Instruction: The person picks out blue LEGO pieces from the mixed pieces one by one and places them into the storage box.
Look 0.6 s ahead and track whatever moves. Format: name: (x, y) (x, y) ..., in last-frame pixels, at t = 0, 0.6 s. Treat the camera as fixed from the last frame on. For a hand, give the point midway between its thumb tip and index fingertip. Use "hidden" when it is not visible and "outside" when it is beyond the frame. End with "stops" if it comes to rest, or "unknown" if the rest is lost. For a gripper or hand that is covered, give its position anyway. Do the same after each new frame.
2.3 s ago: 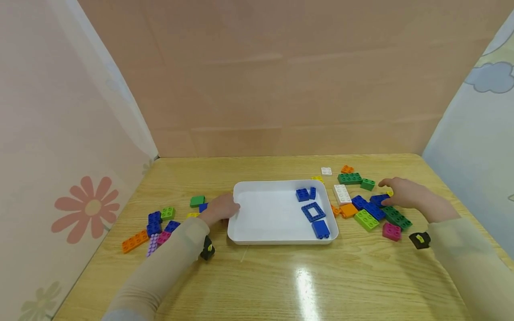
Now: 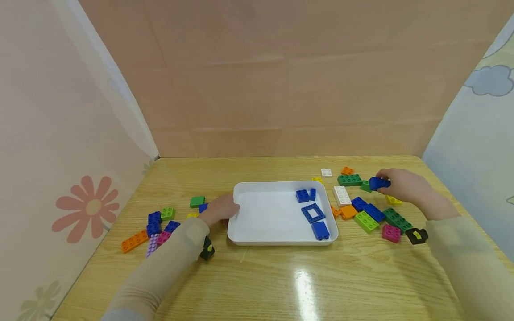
blue rectangular brick: (379, 183) (345, 170)
right hand: (384, 188) (351, 174)

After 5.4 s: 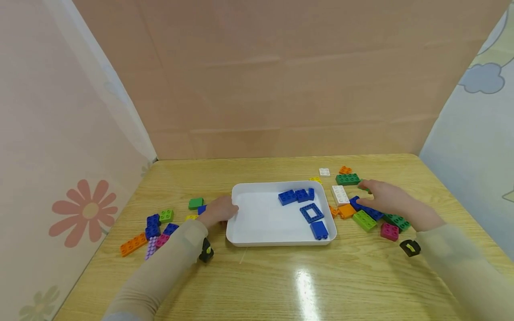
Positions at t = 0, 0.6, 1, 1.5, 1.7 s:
blue square brick: (356, 203) (357, 202) (357, 201) (354, 186) (350, 183)

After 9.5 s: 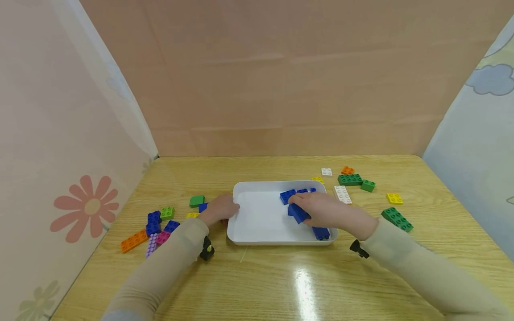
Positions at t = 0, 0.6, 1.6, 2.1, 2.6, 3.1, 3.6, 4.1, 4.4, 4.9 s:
blue six-stud brick: (300, 213) (298, 227) stops
left hand: (237, 211) (237, 211) (237, 212) (237, 212) (237, 211) (237, 211) (238, 211) (236, 209) (223, 202) (212, 208)
right hand: (301, 216) (299, 231) (302, 231) (314, 205) (331, 204) stops

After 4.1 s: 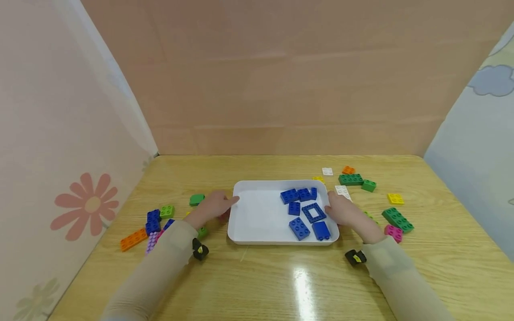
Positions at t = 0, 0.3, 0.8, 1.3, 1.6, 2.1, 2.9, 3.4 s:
small blue brick: (204, 207) (204, 207) (204, 207) (211, 207) (211, 206) (214, 203) (236, 183) (257, 183)
left hand: (236, 208) (223, 201) (212, 207) (211, 208) (211, 209) (214, 205) (238, 186) (257, 186)

